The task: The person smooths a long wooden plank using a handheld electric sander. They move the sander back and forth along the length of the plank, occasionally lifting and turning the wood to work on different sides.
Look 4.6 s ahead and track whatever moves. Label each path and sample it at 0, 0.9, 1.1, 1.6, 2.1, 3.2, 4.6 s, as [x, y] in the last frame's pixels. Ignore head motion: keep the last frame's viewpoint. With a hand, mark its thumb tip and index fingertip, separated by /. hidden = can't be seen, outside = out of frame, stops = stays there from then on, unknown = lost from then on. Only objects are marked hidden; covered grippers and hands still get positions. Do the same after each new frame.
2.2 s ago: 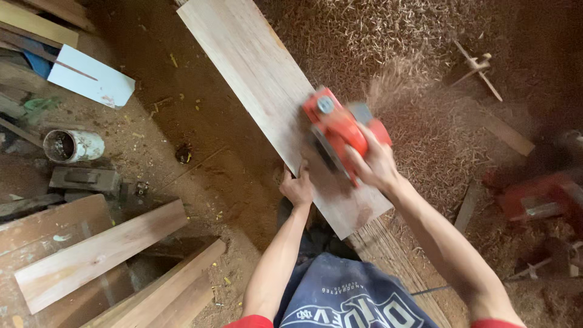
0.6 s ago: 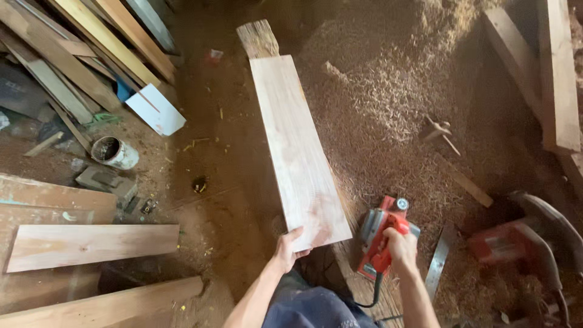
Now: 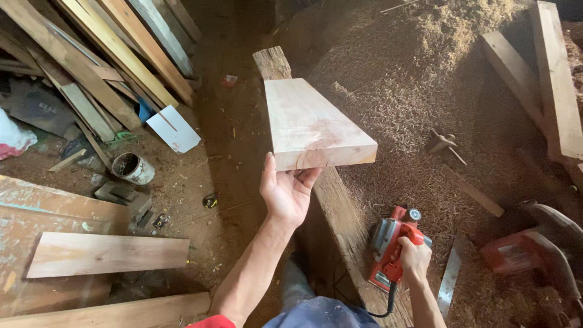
pale wide wooden plank: [308, 118] [322, 119] [323, 119] [309, 121] [307, 131] [343, 179] [347, 181]
red handheld electric planer: [396, 246] [413, 248] [411, 246] [390, 251] [396, 252] [373, 243] [348, 241]
left hand: [266, 155]/[297, 143] [255, 151]/[279, 138] [261, 152]/[283, 137] [297, 155]/[316, 144] [306, 153]/[325, 151] [336, 237]/[338, 240] [314, 240]/[342, 247]
right hand: [401, 239]/[400, 239] [410, 240]/[410, 240] [409, 240]/[408, 239] [397, 242]/[395, 245] [409, 239]/[406, 238] [377, 252]/[380, 257] [357, 259]/[355, 243]

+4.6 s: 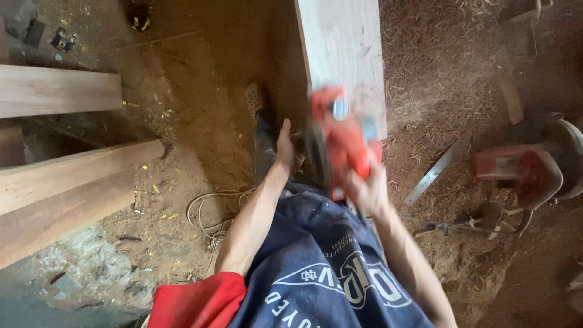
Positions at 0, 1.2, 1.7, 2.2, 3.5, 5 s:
pale wide wooden plank: [342, 41] [309, 2] outside outside [293, 27] [296, 29]
red handheld electric planer: [341, 141] [382, 117] [365, 48] [392, 167] [413, 172] [411, 157]
left hand: [285, 120]/[317, 129] [320, 94]/[298, 101] [298, 91]/[299, 97] [319, 105]/[296, 110] [421, 99]/[409, 58] [284, 132]/[283, 135]
right hand: [348, 165]/[348, 144] [382, 139]/[385, 127] [377, 43]/[362, 44] [415, 169]/[398, 169] [399, 167]/[400, 168] [397, 145]/[398, 149]

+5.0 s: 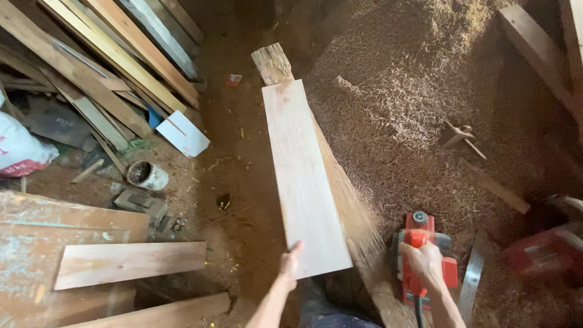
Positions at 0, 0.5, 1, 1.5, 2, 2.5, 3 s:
pale wide wooden plank: [302, 173] [284, 132] [278, 133] [280, 136] [308, 173] [308, 162] [303, 162]
red handheld electric planer: [421, 258] [417, 253] [415, 259] [419, 260] [418, 266] [370, 257] [346, 213]
left hand: [300, 244]/[304, 249] [234, 177]/[289, 167] [218, 173]/[260, 151] [209, 175]/[249, 154] [300, 229]/[314, 237] [305, 203]/[303, 214] [314, 207]/[297, 217]
right hand: [402, 247]/[407, 251] [399, 237]/[405, 242] [398, 242]/[404, 243] [401, 246]/[406, 248] [411, 262]/[415, 264] [370, 278]/[371, 271] [350, 225]/[353, 227]

